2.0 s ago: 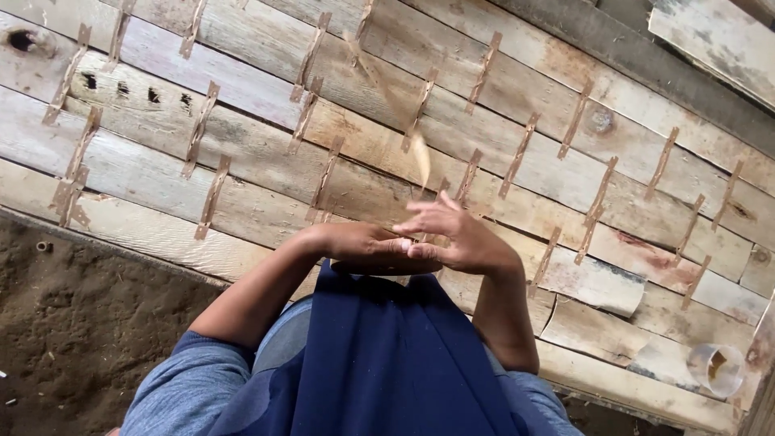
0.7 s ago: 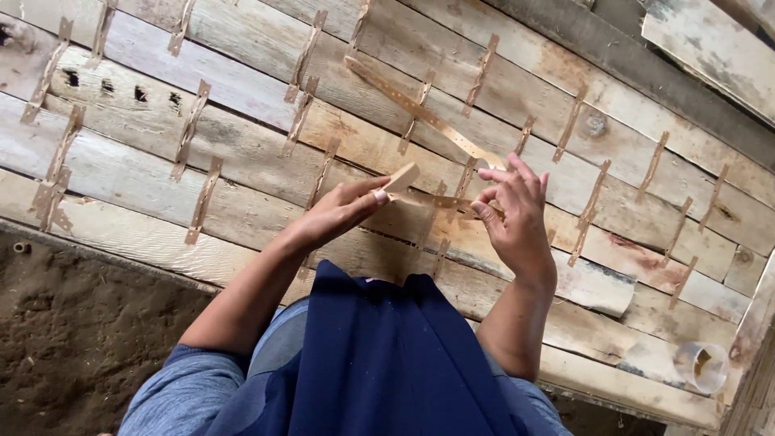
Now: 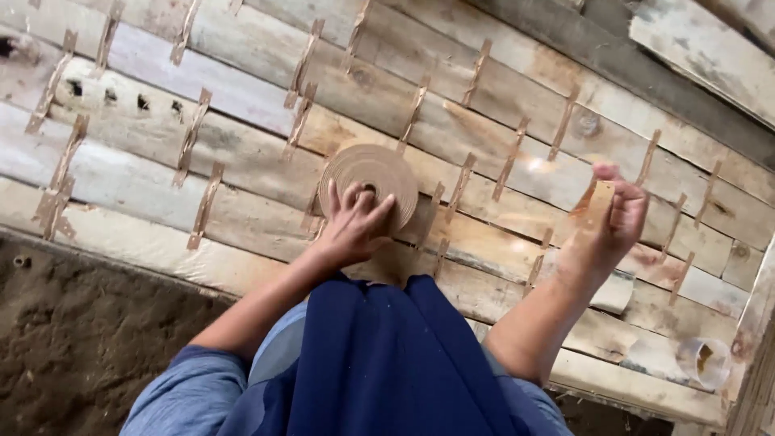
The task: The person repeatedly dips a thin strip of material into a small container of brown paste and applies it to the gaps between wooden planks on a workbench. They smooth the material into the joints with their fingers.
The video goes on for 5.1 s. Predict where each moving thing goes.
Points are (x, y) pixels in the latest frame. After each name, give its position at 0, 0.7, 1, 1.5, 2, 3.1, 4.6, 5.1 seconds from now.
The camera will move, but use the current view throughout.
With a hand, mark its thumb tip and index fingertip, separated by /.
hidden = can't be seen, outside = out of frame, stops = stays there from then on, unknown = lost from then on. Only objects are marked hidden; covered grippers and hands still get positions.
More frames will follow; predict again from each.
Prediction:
perforated brown tape strip: (581, 206) (530, 268) (573, 312) (708, 401) (722, 427) (684, 374) (722, 424) (652, 352)
left hand: (388, 244)/(392, 197) (467, 241)/(488, 223) (455, 256)/(471, 230) (658, 395)/(706, 358) (711, 424)/(696, 431) (704, 366)/(697, 372) outside/(709, 395) (672, 318)/(664, 312)
right hand: (602, 188)/(611, 194) (550, 273)/(545, 261) (687, 369)/(684, 350) outside/(766, 419) outside (695, 381)/(721, 360) outside (653, 357)/(636, 359)

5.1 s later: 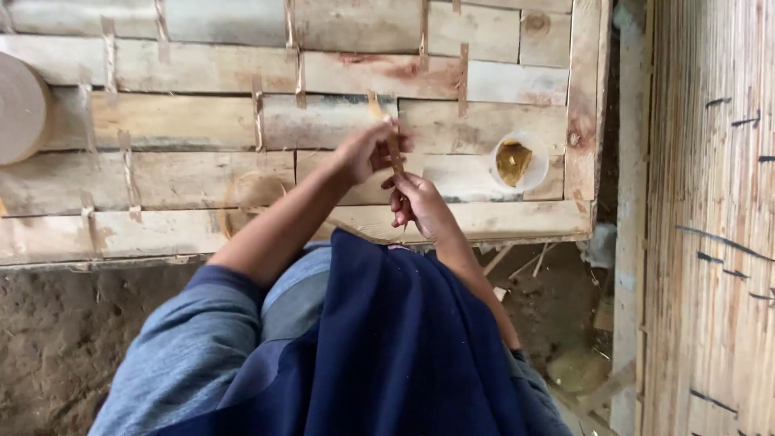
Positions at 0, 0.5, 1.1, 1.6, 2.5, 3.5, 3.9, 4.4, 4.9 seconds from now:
perforated brown tape strip: (397, 170) (403, 120) (402, 154) (398, 150) (398, 152) (398, 154) (397, 159) (382, 171) (379, 170)
left hand: (392, 119)/(401, 120) (401, 95)/(411, 96) (400, 100)/(407, 97) (393, 88)/(395, 85) (398, 90)/(397, 91) (396, 109)/(403, 88) (400, 125)/(403, 95) (408, 149)/(402, 91) (411, 161)/(403, 89)
right hand: (396, 174)/(387, 184) (440, 164)/(444, 163) (401, 171)/(399, 179) (398, 161)/(396, 173) (398, 161)/(394, 172) (399, 158)/(396, 171) (397, 162)/(395, 175) (398, 156)/(393, 169) (399, 155)/(390, 164)

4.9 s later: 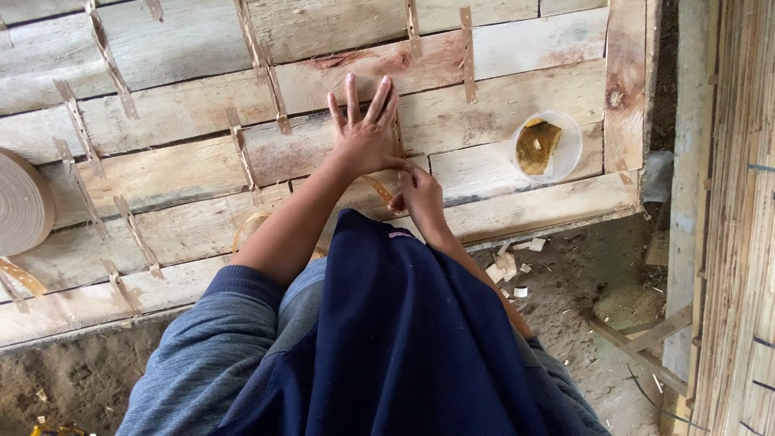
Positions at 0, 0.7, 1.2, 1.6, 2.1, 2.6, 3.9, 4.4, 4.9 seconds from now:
perforated brown tape strip: (383, 190) (376, 192) (379, 190) (382, 181) (378, 183) (384, 203) (422, 175) (426, 207) (432, 215)
left hand: (416, 172)/(396, 88) (398, 171)/(392, 90) (395, 151)/(383, 84) (395, 146)/(383, 87) (394, 139)/(395, 85) (382, 154)/(399, 89) (395, 78)/(428, 37) (438, 56)/(429, 14) (432, 51)/(425, 7)
right hand: (402, 172)/(393, 182) (452, 122)/(470, 121) (395, 120)/(427, 90) (394, 97)/(425, 73) (398, 118)/(424, 87) (391, 168)/(429, 121) (497, 186)/(493, 185) (475, 258)/(471, 260) (481, 244)/(472, 241)

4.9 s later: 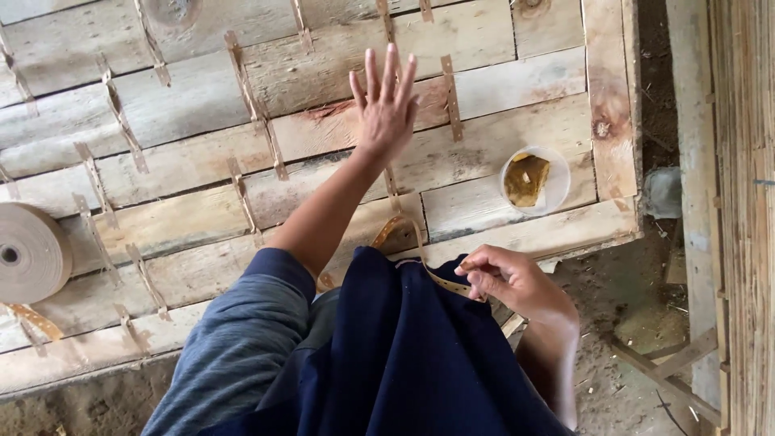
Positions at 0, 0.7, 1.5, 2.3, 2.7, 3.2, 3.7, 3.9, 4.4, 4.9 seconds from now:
perforated brown tape strip: (421, 252) (423, 270) (485, 239) (511, 206) (515, 186) (499, 197) (466, 265) (470, 259) (435, 239) (433, 236)
left hand: (420, 92)/(409, 55) (443, 154)/(447, 118) (484, 238)/(500, 232) (507, 212)/(501, 232) (511, 198)/(510, 217) (516, 196)/(515, 211) (481, 265)/(492, 287) (476, 296)/(488, 280) (419, 197)/(439, 186) (415, 180)/(418, 175)
right hand: (471, 280)/(462, 276) (501, 308)/(485, 298) (559, 234)/(564, 214) (612, 133)/(614, 131) (641, 119)/(671, 103) (509, 213)/(507, 178) (511, 215)/(505, 200) (482, 219)/(438, 220) (441, 253)/(438, 261) (434, 251)/(432, 263)

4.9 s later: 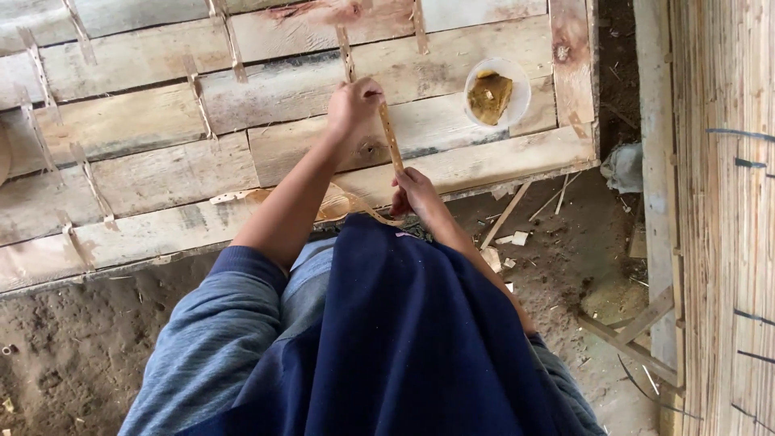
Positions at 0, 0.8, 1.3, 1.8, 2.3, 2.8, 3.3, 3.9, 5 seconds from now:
perforated brown tape strip: (396, 157) (393, 159) (391, 157) (393, 162) (395, 171) (388, 186) (377, 200) (350, 194) (272, 197)
left hand: (379, 98)/(383, 94) (375, 95)/(372, 90) (372, 96)/(370, 85) (392, 126)/(387, 93) (394, 135)/(385, 96) (406, 172)/(385, 97) (399, 174)/(383, 102) (395, 158)/(377, 100) (389, 130)/(390, 81)
right hand: (396, 171)/(395, 184) (393, 165)/(388, 180) (390, 164)/(386, 181) (391, 164)/(385, 177) (392, 172)/(389, 189) (393, 168)/(388, 192) (394, 176)/(399, 183) (403, 127)/(421, 120) (438, 116)/(441, 123)

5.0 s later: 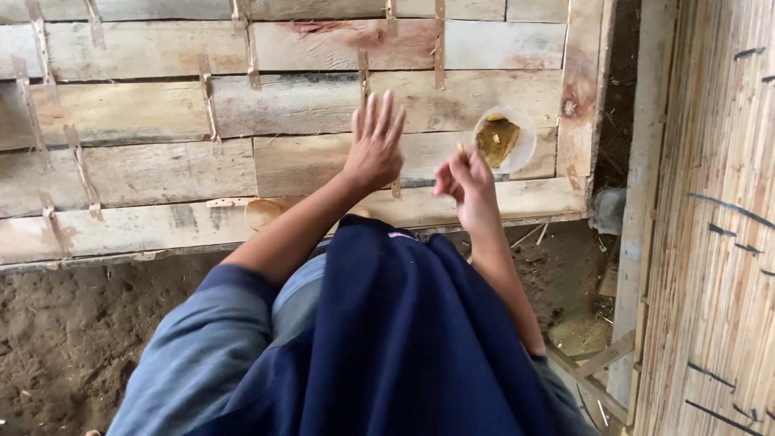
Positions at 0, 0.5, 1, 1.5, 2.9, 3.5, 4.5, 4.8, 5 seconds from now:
perforated brown tape strip: (272, 212) (374, 210) (378, 218) (393, 222) (383, 208) (382, 212) (401, 201) (439, 167) (444, 147)
left hand: (396, 154)/(405, 108) (448, 120)/(447, 80) (442, 122)/(446, 79) (446, 170)/(458, 137) (442, 112)/(451, 68) (445, 167)/(457, 132) (411, 214)/(414, 196) (433, 183)/(439, 158) (425, 170)/(427, 169)
right hand: (450, 156)/(451, 161) (464, 194)/(461, 200) (451, 226)/(451, 231) (454, 228)/(456, 234) (454, 218)/(453, 221) (482, 189)/(476, 204) (490, 165)/(490, 171) (484, 154)/(497, 133) (479, 153)/(491, 122)

